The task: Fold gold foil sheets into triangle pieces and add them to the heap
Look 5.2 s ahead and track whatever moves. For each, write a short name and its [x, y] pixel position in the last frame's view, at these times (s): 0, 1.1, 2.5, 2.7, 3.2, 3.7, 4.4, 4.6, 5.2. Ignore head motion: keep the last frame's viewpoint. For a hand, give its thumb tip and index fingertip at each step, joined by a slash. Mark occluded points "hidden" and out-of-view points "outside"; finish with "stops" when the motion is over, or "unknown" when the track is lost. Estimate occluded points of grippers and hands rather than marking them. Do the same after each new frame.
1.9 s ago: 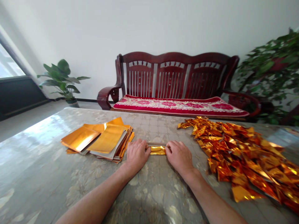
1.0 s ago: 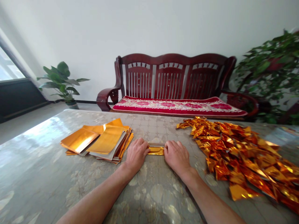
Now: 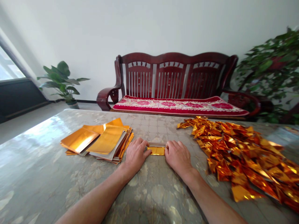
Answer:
left hand: [150, 150]/[148, 147] [154, 162]/[159, 153] [156, 156]/[156, 156] [155, 154]/[154, 156] [148, 151]/[152, 153] [147, 152]/[151, 154] [148, 154]/[151, 155] [152, 152]/[150, 155] [151, 151]/[149, 154]
right hand: [168, 147]/[168, 149] [156, 165]/[158, 149] [160, 154]/[161, 157] [160, 158]/[159, 155] [159, 150]/[160, 154] [159, 150]/[160, 153] stops

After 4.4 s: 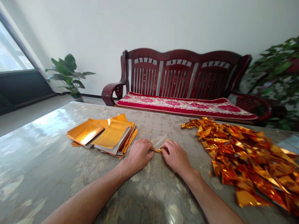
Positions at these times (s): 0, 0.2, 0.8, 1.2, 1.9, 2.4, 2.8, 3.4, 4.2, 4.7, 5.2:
folded gold foil sheet: [158, 147] [159, 147] [159, 147] [159, 147] [161, 146] [162, 146] [163, 145] [163, 151] [165, 159] stops
left hand: [152, 151]/[154, 152] [156, 150]/[153, 152] [155, 149]/[153, 151] [155, 149]/[153, 150] [157, 152]/[160, 152] [155, 157]/[158, 155] [155, 156]/[158, 155] [162, 156]/[161, 159] [164, 165]/[166, 163] [164, 165]/[167, 160] [163, 165]/[167, 160]
right hand: [164, 148]/[164, 151] [163, 148]/[164, 151] [164, 148]/[163, 150] [164, 148]/[164, 149] [164, 146]/[166, 148] [167, 148]/[167, 147] [164, 150]/[161, 149] [170, 154]/[163, 154] [168, 149]/[167, 145] [169, 150]/[169, 151] [167, 150]/[166, 151]

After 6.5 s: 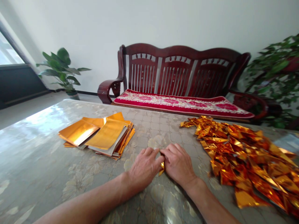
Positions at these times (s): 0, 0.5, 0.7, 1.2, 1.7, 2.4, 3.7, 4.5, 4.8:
left hand: [161, 165]/[162, 161] [161, 165]/[162, 160] [161, 165]/[162, 160] [160, 165]/[160, 155] [162, 166]/[161, 157] [161, 166]/[161, 159] [161, 165]/[163, 162] [162, 174]/[160, 175] [158, 164]/[157, 164]
right hand: [166, 154]/[162, 155] [166, 156]/[162, 157] [166, 156]/[162, 157] [166, 155]/[160, 147] [165, 155]/[159, 148] [168, 153]/[160, 152] [167, 155]/[165, 153] [170, 165]/[169, 169] [169, 163]/[169, 167]

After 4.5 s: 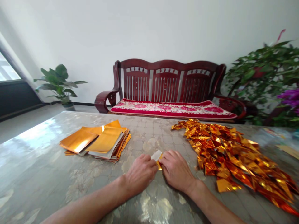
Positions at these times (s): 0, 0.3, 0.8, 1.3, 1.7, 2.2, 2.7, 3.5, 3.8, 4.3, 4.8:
folded gold foil sheet: [158, 161] [157, 162] [156, 162] [157, 163] [157, 164] [157, 164] [157, 166] [157, 159] [159, 159] [157, 149] [158, 151]
left hand: [156, 172]/[154, 173] [152, 163]/[151, 163] [150, 162]/[147, 157] [151, 162]/[149, 162] [151, 164]/[149, 166] [153, 163]/[148, 167] [150, 166]/[148, 164] [153, 159]/[154, 159] [156, 160]/[156, 160] [151, 150]/[153, 150] [157, 162]/[161, 157]
right hand: [162, 163]/[162, 166] [162, 161]/[162, 165] [161, 162]/[159, 155] [160, 160]/[159, 158] [161, 158]/[158, 160] [161, 158]/[164, 162] [163, 161]/[164, 162] [163, 158]/[162, 160] [163, 158]/[163, 161] [163, 156]/[160, 152] [161, 152]/[158, 153]

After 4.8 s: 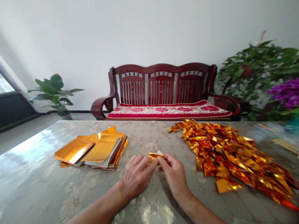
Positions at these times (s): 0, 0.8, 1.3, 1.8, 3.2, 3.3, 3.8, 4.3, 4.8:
folded gold foil sheet: [155, 156] [153, 171] [154, 169] [153, 165] [150, 157] stops
left hand: [155, 167]/[159, 161] [153, 160]/[150, 164] [152, 161]/[152, 164] [153, 161]/[152, 164] [144, 154]/[143, 163] [144, 154]/[143, 163] [147, 155]/[147, 162] stops
right hand: [158, 156]/[155, 157] [154, 162]/[152, 152] [157, 162]/[152, 151] [158, 160]/[155, 151] [160, 155]/[161, 158] [159, 155]/[160, 157] [160, 149]/[164, 154] [160, 150]/[165, 151] [161, 153]/[158, 151]

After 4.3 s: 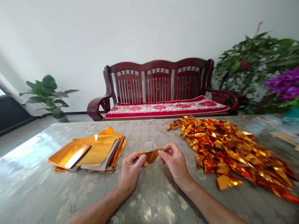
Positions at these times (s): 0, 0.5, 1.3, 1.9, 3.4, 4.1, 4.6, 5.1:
folded gold foil sheet: [150, 156] [150, 157] [149, 159] [148, 158] [150, 158] [153, 160] [152, 161] [151, 162]
right hand: [159, 149]/[164, 150] [159, 153]/[157, 150] [159, 154]/[158, 153] [159, 153]/[161, 158] [157, 156]/[156, 153] [160, 157]/[157, 158] [160, 160]/[155, 159] [161, 160]/[153, 160]

